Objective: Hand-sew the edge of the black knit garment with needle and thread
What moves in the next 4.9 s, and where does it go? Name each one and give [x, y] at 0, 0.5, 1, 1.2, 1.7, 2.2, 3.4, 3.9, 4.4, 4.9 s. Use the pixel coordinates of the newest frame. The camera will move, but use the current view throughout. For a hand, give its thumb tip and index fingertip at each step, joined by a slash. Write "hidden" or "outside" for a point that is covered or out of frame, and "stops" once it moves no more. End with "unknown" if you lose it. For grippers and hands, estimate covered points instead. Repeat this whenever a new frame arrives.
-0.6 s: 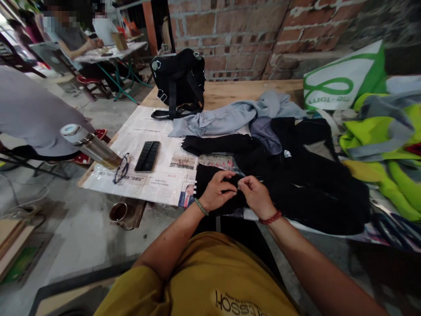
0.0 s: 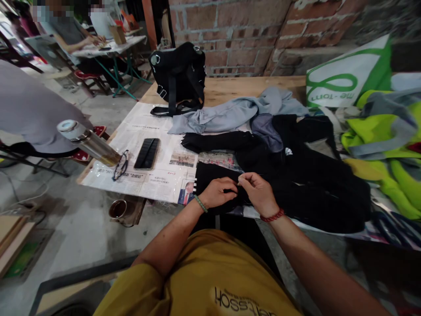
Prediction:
sewing needle with thread: [237, 183] [235, 188] [238, 184] [237, 183] [235, 183] [235, 173] [282, 145] [248, 178] [248, 177] [257, 167]
left hand: [236, 194]/[238, 195] [235, 191]/[237, 191] [236, 190]/[237, 191] [235, 191]/[236, 191] [236, 190]/[237, 192] [236, 193]/[238, 193] [237, 192]/[238, 192] [236, 189]/[237, 189] [220, 191]/[220, 189] [223, 191]/[223, 190]
right hand: [239, 178]/[239, 179] [236, 185]/[238, 182] [240, 179]/[241, 181] [238, 177]/[240, 180] [235, 175]/[238, 178] [239, 169]/[238, 173] [285, 145]/[282, 141] [254, 174]/[253, 174] [256, 171]/[255, 172] [262, 165]/[257, 162]

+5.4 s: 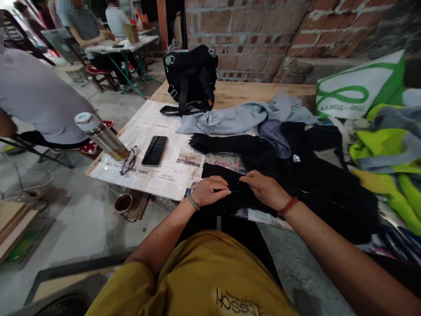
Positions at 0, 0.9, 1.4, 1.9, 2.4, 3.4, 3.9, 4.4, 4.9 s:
sewing needle with thread: [239, 181] [236, 186] [240, 185] [239, 186] [237, 185] [233, 182] [233, 183] [235, 184] [232, 186]
left hand: [231, 191]/[231, 193] [228, 191]/[235, 183] [234, 190]/[236, 191] [232, 190]/[235, 191] [231, 189]/[235, 190] [230, 193]/[235, 189] [232, 196]/[233, 197] [232, 194]/[234, 197] [231, 189]/[233, 190]
right hand: [250, 182]/[238, 181] [246, 188]/[234, 189] [250, 183]/[239, 183] [244, 182]/[237, 182] [235, 177]/[240, 183] [233, 181]/[240, 188] [233, 181]/[240, 188] [235, 183]/[241, 189] [232, 183]/[238, 191]

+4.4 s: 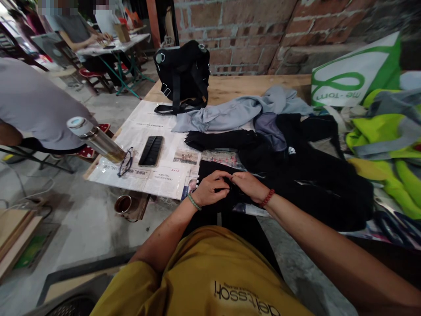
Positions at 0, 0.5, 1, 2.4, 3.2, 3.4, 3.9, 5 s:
sewing needle with thread: [230, 179] [227, 181] [234, 189] [230, 191] [230, 189] [229, 189] [229, 188] [233, 185]
left hand: [228, 190]/[229, 192] [227, 185]/[229, 185] [227, 186]/[229, 187] [223, 180]/[225, 184] [225, 184]/[226, 185] [225, 185]/[226, 185] [225, 187]/[228, 188] [227, 182]/[228, 183]
right hand: [230, 178]/[237, 184] [228, 178]/[234, 186] [237, 197]/[235, 191] [234, 191]/[231, 192] [234, 191]/[231, 192] [234, 190]/[231, 191] [233, 190]/[229, 192] [237, 187]/[233, 188]

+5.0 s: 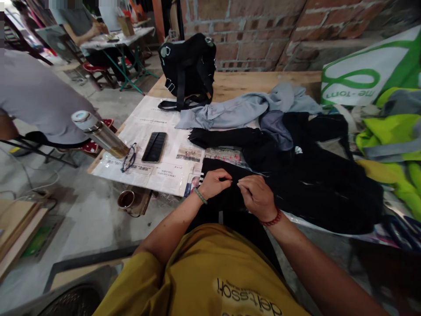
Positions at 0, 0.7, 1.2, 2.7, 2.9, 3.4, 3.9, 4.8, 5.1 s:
left hand: [230, 181]/[231, 182] [235, 184]/[235, 181] [233, 185]/[231, 186] [232, 180]/[229, 188] [232, 180]/[230, 188] [233, 182]/[230, 190] [232, 177]/[231, 188] [237, 185]/[228, 190] [233, 181]/[227, 189]
right hand: [240, 186]/[237, 187] [244, 180]/[244, 184] [242, 183]/[241, 186] [236, 181]/[235, 179] [240, 180]/[239, 180] [239, 181]/[237, 182] [239, 177]/[237, 179] [242, 175]/[241, 175] [239, 178]/[237, 180]

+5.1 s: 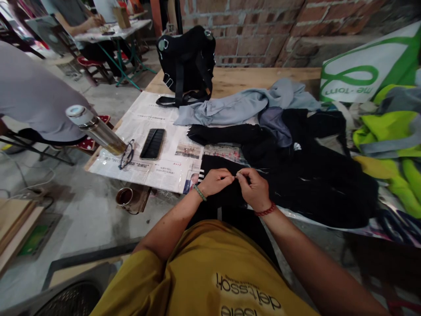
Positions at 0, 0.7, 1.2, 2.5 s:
black knit garment: [299, 174] [301, 175] [298, 178] [306, 184]
sewing needle with thread: [236, 176] [238, 169] [276, 146] [276, 176]
left hand: [233, 177]/[227, 185] [234, 180]/[229, 187] [234, 179]/[229, 186] [213, 189]/[213, 186]
right hand: [239, 174]/[238, 176] [241, 165]/[241, 168] [283, 139]/[282, 140] [279, 173]/[280, 175]

